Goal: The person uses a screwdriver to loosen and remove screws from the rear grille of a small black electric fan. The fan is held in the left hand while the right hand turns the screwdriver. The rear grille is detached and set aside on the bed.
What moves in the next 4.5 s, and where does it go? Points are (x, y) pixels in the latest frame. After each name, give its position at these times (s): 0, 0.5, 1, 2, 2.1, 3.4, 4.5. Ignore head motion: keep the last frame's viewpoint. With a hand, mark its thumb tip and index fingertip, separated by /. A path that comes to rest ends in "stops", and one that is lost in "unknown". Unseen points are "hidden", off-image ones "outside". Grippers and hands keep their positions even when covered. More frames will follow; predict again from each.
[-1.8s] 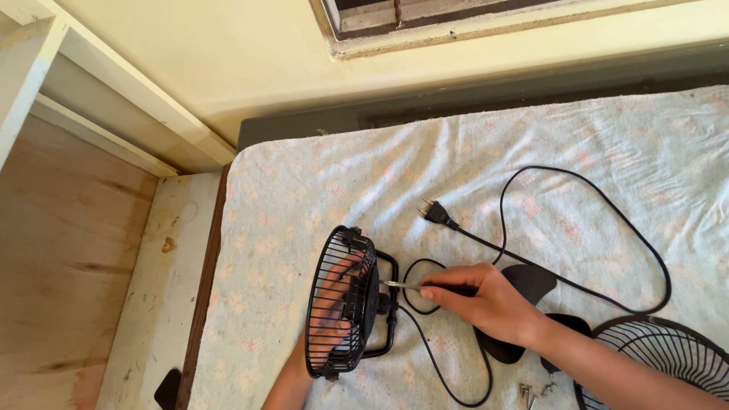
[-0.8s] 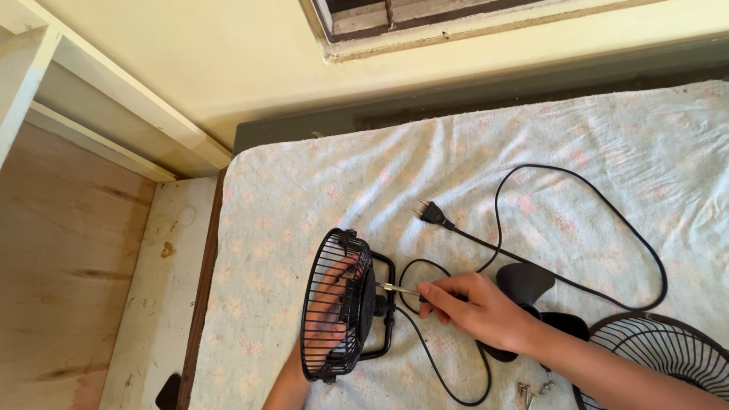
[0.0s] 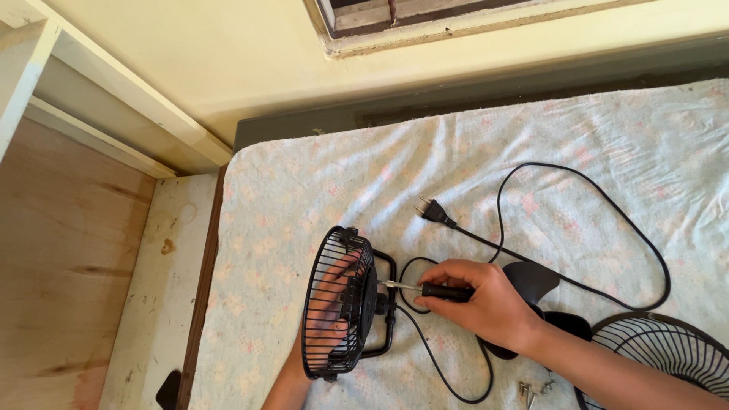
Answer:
right hand: (423, 303)/(425, 287) (421, 294)/(424, 305) (424, 303)/(433, 285) (427, 294)/(429, 296) (426, 296)/(428, 290) (429, 286)/(426, 309) (430, 284)/(433, 309)

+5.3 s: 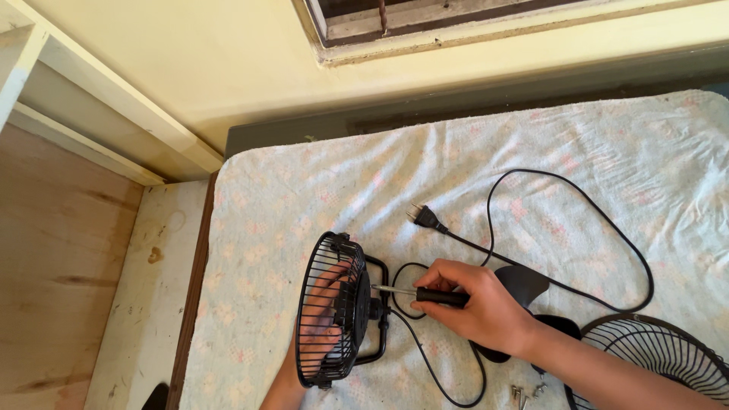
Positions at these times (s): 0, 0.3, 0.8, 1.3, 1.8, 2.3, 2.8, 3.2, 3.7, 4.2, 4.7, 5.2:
right hand: (418, 308)/(423, 293) (421, 307)/(421, 287) (426, 277)/(419, 316) (421, 299)/(415, 291) (420, 301)/(416, 277) (425, 282)/(442, 313) (419, 306)/(423, 291) (415, 307)/(425, 285) (417, 305)/(426, 294) (415, 303)/(428, 283) (420, 301)/(420, 281) (421, 294)/(412, 273)

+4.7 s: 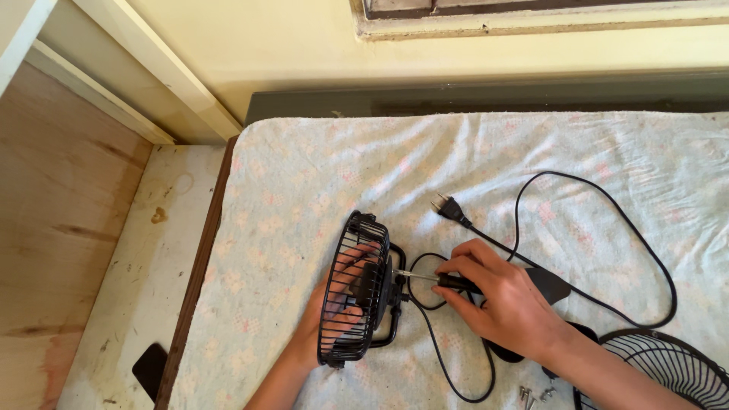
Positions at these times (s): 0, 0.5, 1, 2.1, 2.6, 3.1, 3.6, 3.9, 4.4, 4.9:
small black fan with rear grille and stand: (359, 289) (358, 289) (358, 291) (356, 298) (357, 296) (358, 296) (349, 290) (343, 286) (353, 293) (364, 298)
black-handled screwdriver: (442, 279) (442, 274) (444, 288) (417, 280) (416, 284) (446, 307) outside outside outside (435, 322)
left hand: (358, 311)/(373, 265) (358, 311)/(373, 262) (359, 313)/(374, 267) (357, 322)/(376, 270) (358, 316)/(373, 266) (357, 318)/(369, 262) (334, 308)/(353, 264) (330, 299)/(347, 260) (345, 310)/(359, 268) (355, 322)/(348, 251)
right hand: (440, 293)/(442, 273) (442, 286)/(436, 264) (447, 297)/(437, 279) (399, 288)/(397, 271) (408, 290)/(401, 273) (444, 316)/(430, 300) outside/(525, 403) outside/(528, 405) outside/(510, 385) (412, 332)/(414, 279)

